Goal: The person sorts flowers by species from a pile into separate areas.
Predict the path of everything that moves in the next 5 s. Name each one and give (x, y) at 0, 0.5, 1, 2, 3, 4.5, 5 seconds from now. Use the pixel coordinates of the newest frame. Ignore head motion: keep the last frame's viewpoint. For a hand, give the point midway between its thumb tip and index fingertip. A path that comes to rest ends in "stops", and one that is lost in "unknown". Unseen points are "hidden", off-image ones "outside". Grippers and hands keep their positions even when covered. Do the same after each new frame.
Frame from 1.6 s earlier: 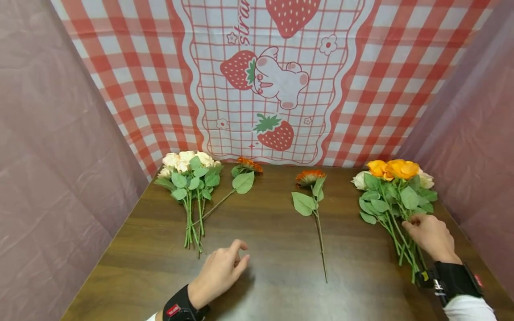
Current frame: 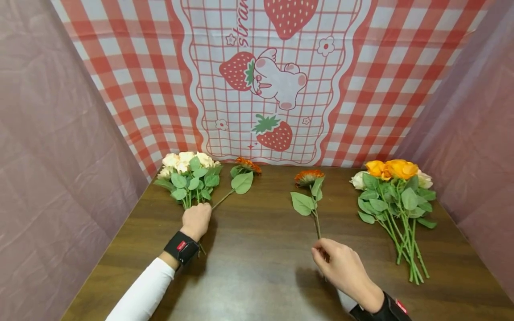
orange daisy: (233, 190) (234, 179) (249, 186) (280, 202) stops
right hand: (317, 250) (306, 254) (282, 244) (285, 233) (289, 246) (280, 251) (280, 253)

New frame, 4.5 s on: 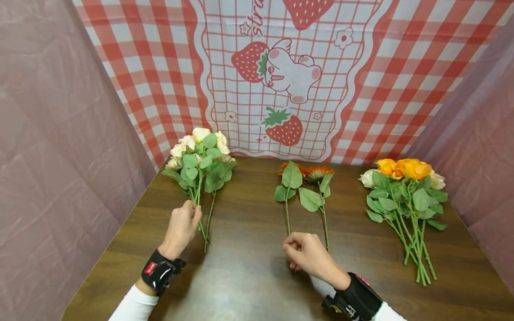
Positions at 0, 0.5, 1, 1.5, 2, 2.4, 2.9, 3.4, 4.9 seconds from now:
cream rose: (200, 174) (202, 169) (200, 171) (258, 179) (314, 191) (385, 192) (389, 198) (388, 199) (377, 207)
left hand: (204, 209) (205, 207) (201, 208) (249, 233) (270, 245) (210, 209) (198, 208) (200, 213) (204, 213)
right hand: (288, 247) (287, 249) (287, 249) (267, 235) (305, 240) (382, 235) (395, 242) (400, 242) (393, 244)

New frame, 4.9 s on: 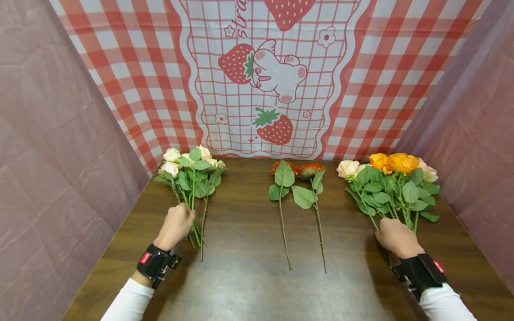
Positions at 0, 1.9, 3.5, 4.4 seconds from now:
cream rose: (195, 185) (374, 191) (375, 195) (375, 195)
cream daisy: (207, 197) (207, 197) (212, 190) (266, 198)
left hand: (197, 215) (214, 220) (214, 222) (261, 246)
right hand: (385, 236) (383, 224) (330, 230) (274, 230)

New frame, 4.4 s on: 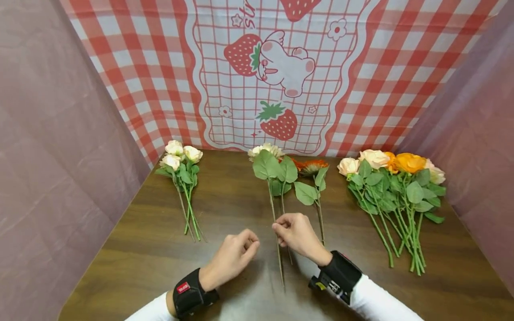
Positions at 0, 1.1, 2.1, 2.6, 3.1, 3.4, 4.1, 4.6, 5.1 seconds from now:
cream rose: (182, 180) (183, 180) (253, 186) (329, 192) (396, 188) stops
small cream rose: (177, 186) (177, 186) (177, 186) (177, 186) (177, 186) (177, 186) (174, 184) (237, 197) (293, 209)
left hand: (264, 243) (193, 210) (258, 233) (255, 231) (188, 206) (186, 211) (190, 204) (250, 226) (271, 241)
right hand: (278, 227) (266, 217) (262, 224) (335, 222) (402, 213) (402, 219) (372, 226) (283, 249) (296, 255)

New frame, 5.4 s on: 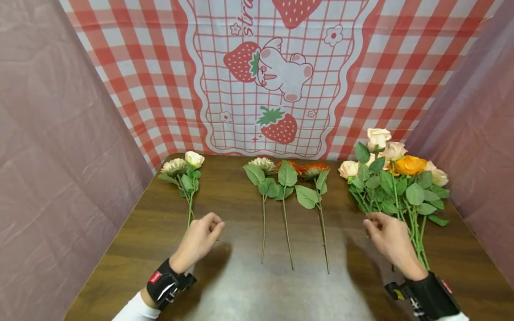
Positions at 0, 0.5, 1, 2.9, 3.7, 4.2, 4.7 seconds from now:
small cream rose: (375, 183) (406, 183) (413, 188) stops
cream rose: (192, 191) (192, 191) (192, 191) (388, 178) (409, 193) (399, 192) (387, 194)
left hand: (229, 224) (200, 218) (193, 222) (238, 234) (201, 225) stops
right hand: (367, 220) (408, 219) (407, 222) (384, 220) (414, 237) (411, 237) (407, 235)

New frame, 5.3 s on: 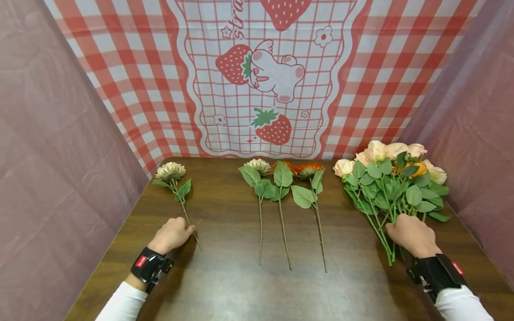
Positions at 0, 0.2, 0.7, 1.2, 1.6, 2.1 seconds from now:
cream daisy: (180, 199) (180, 199) (180, 199) (191, 197) (226, 189) (261, 197)
left hand: (196, 231) (196, 231) (196, 229) (195, 231) (237, 232) unknown
right hand: (398, 230) (398, 231) (389, 226) (341, 238) (275, 249) (268, 260)

